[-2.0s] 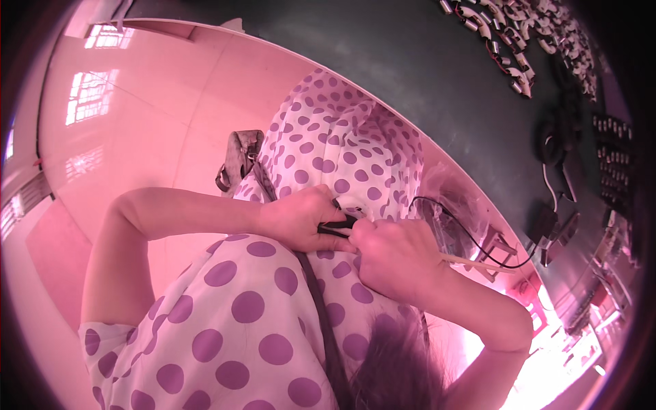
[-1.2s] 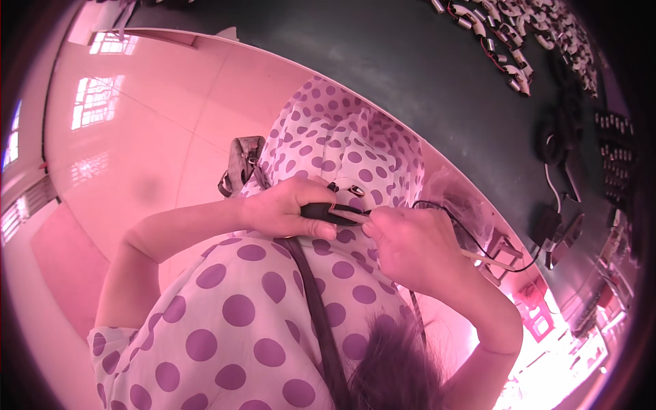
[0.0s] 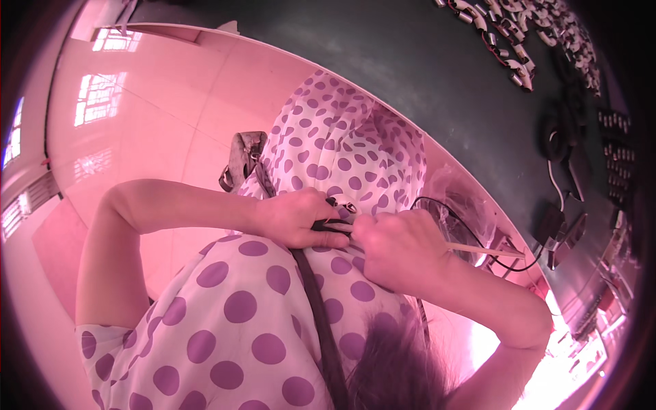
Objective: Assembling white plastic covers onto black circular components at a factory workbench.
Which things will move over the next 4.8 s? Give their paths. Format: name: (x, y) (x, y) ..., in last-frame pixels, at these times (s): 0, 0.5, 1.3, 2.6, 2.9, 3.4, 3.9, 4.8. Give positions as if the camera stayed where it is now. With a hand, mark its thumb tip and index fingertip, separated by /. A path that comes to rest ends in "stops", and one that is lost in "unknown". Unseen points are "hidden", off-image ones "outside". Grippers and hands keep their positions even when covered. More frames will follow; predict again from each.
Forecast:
black ring with wired white cover: (329, 222) (328, 227) (330, 224) (322, 215) (323, 217) (325, 221) (325, 224) (328, 171)
thin wooden stick: (430, 243) (432, 246) (435, 244) (427, 234) (425, 238) (423, 238) (430, 245) (398, 181)
left hand: (340, 247)/(321, 233) (339, 249)/(323, 236) (337, 249)/(330, 229) (332, 241)/(312, 222) (331, 245)/(310, 228) (331, 248)/(310, 231) (330, 252)/(308, 234) (331, 214)/(306, 192)
right hand: (365, 243)/(375, 236) (359, 248)/(365, 239) (360, 239)/(362, 232) (374, 241)/(373, 231) (370, 244)/(369, 234) (361, 241)/(366, 235) (348, 243)/(360, 238) (402, 190)/(408, 195)

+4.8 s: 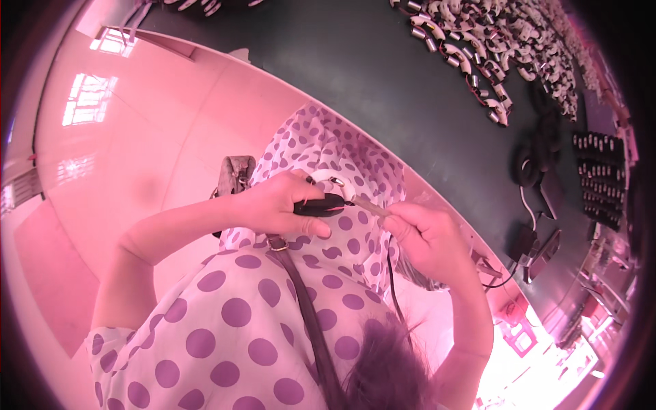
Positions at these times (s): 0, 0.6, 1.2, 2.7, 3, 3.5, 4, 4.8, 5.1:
black ring with wired white cover: (322, 202) (349, 154) (368, 115) (347, 64) (351, 66) (350, 63) (346, 62) (347, 61) (341, 63)
thin wooden stick: (384, 212) (403, 165) (430, 134) (428, 123) (430, 132) (427, 132) (428, 133) (428, 130) (426, 136)
left hand: (325, 241)/(301, 221) (337, 192)/(349, 160) (350, 156)/(373, 122) (352, 81)/(354, 67) (356, 82)/(358, 68) (358, 78)/(355, 66) (351, 79)/(354, 64) (350, 75)/(353, 62) (344, 77)/(346, 66)
right hand: (388, 220)/(392, 224) (396, 148)/(385, 138) (435, 100)/(419, 92) (430, 88)/(412, 85) (433, 91)/(416, 88) (430, 88)/(413, 86) (442, 83)/(416, 86) (437, 84)/(418, 83) (439, 88)/(420, 85)

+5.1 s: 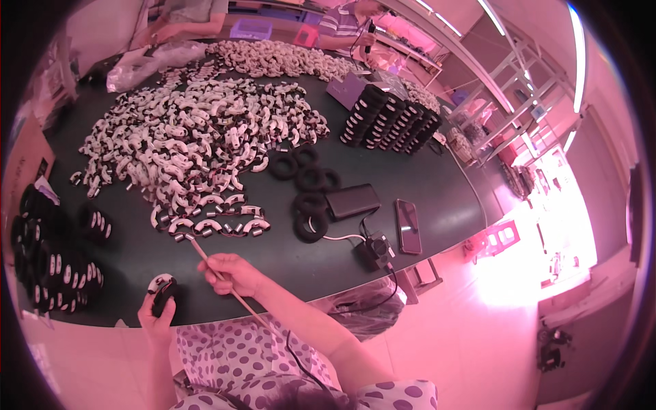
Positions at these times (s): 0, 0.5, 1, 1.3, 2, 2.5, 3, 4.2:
black ring with wired white cover: (163, 293) (176, 304) (181, 302) (178, 300) (189, 306) (200, 317) (198, 313) (203, 313)
thin wooden stick: (232, 290) (229, 289) (235, 292) (233, 291) (239, 299) (235, 316) (234, 313) (284, 266)
left hand: (170, 301)/(167, 291) (187, 316)/(182, 302) (192, 310)/(187, 298) (190, 310)/(185, 297) (193, 329)/(196, 317) (200, 341)/(207, 324) (198, 340)/(202, 322) (208, 342)/(213, 325)
right hand: (212, 258)/(203, 267) (211, 261)/(199, 271) (217, 257)/(206, 266) (214, 259)/(203, 267) (218, 280)/(209, 286) (228, 314)/(222, 317) (230, 311)/(224, 316) (281, 261)/(272, 255)

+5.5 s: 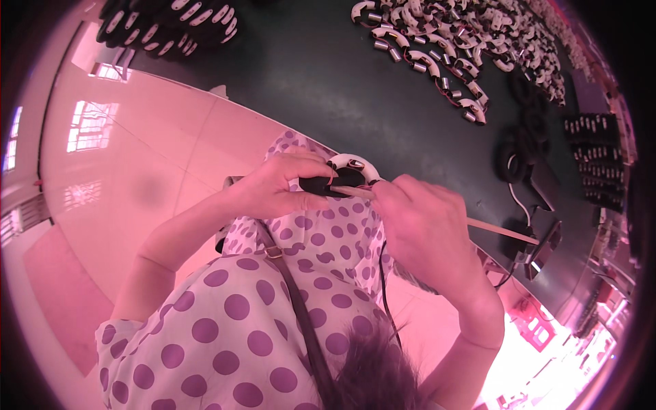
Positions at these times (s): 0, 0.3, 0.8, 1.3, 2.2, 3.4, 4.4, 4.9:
black ring with wired white cover: (334, 178) (323, 204) (316, 245) (313, 256) (311, 269) (305, 263) (305, 268) (308, 262)
thin wooden stick: (436, 213) (415, 231) (394, 261) (397, 270) (399, 274) (387, 272) (392, 275) (394, 271)
left hand: (324, 215)/(334, 177) (317, 233)/(323, 202) (317, 266)/(320, 248) (320, 276)/(317, 264) (316, 288)/(310, 275) (310, 284)/(303, 274) (313, 285)/(299, 275) (313, 280)/(305, 270)
right hand: (399, 212)/(394, 206) (384, 232)/(382, 226) (363, 264)/(361, 257) (354, 276)/(353, 267) (328, 280)/(341, 277) (346, 279)/(345, 271) (324, 280)/(335, 275) (330, 274)/(336, 271)

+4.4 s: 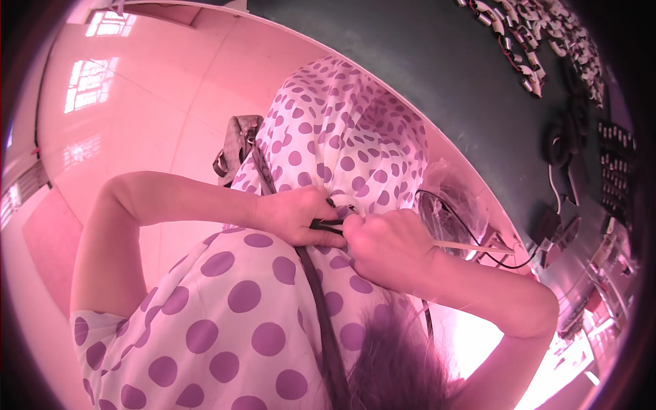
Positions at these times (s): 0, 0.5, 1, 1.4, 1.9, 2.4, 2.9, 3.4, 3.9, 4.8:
black ring with wired white cover: (328, 222) (331, 216) (344, 148) (370, 108) (379, 106) (376, 133) (365, 110) (368, 107) (357, 118) (354, 144)
thin wooden stick: (433, 242) (435, 237) (449, 143) (418, 124) (419, 119) (427, 132) (400, 174) (430, 150) (443, 158) (458, 187)
left hand: (337, 245)/(319, 230) (336, 238)/(325, 225) (349, 198)/(348, 164) (379, 155)/(380, 131) (370, 159)/(392, 106) (362, 140)/(372, 90) (369, 132)/(365, 89) (373, 118)/(364, 83) (349, 137)/(349, 95) (344, 162)/(348, 121)
right hand: (352, 239)/(365, 234) (360, 233)/(366, 229) (455, 154)/(446, 161) (407, 135)/(400, 130) (396, 114)/(398, 112) (401, 135)/(396, 130) (368, 163)/(393, 134) (381, 147)/(395, 120) (415, 166)/(431, 134) (424, 170)/(420, 168)

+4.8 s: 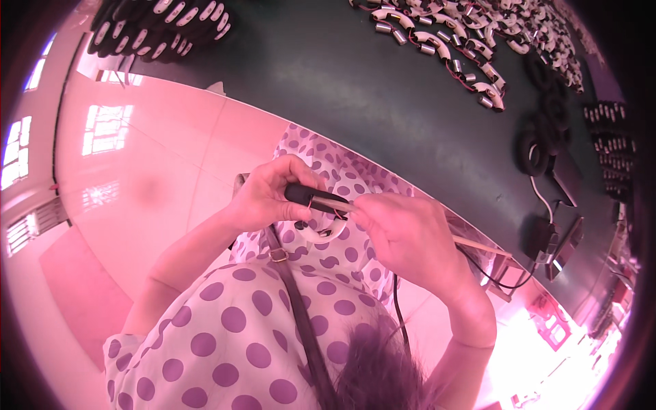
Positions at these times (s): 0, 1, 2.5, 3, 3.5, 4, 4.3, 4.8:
black ring with wired white cover: (316, 203) (323, 206) (317, 238) (316, 257) (320, 266) (321, 270) (319, 272) (299, 257)
thin wooden stick: (410, 227) (399, 233) (402, 258) (400, 274) (407, 273) (412, 276) (411, 274) (385, 264)
left hand: (308, 219)/(310, 184) (320, 220)/(323, 197) (319, 258)/(320, 227) (313, 271)/(312, 254) (318, 276)/(312, 264) (309, 272)/(317, 266) (305, 272)/(312, 265) (302, 283)/(298, 265)
right hand: (375, 217)/(371, 216) (363, 218)/(373, 223) (361, 251)/(367, 249) (358, 275)/(357, 268) (355, 276)/(358, 270) (342, 279)/(350, 274) (341, 277)/(346, 273) (339, 267)/(338, 262)

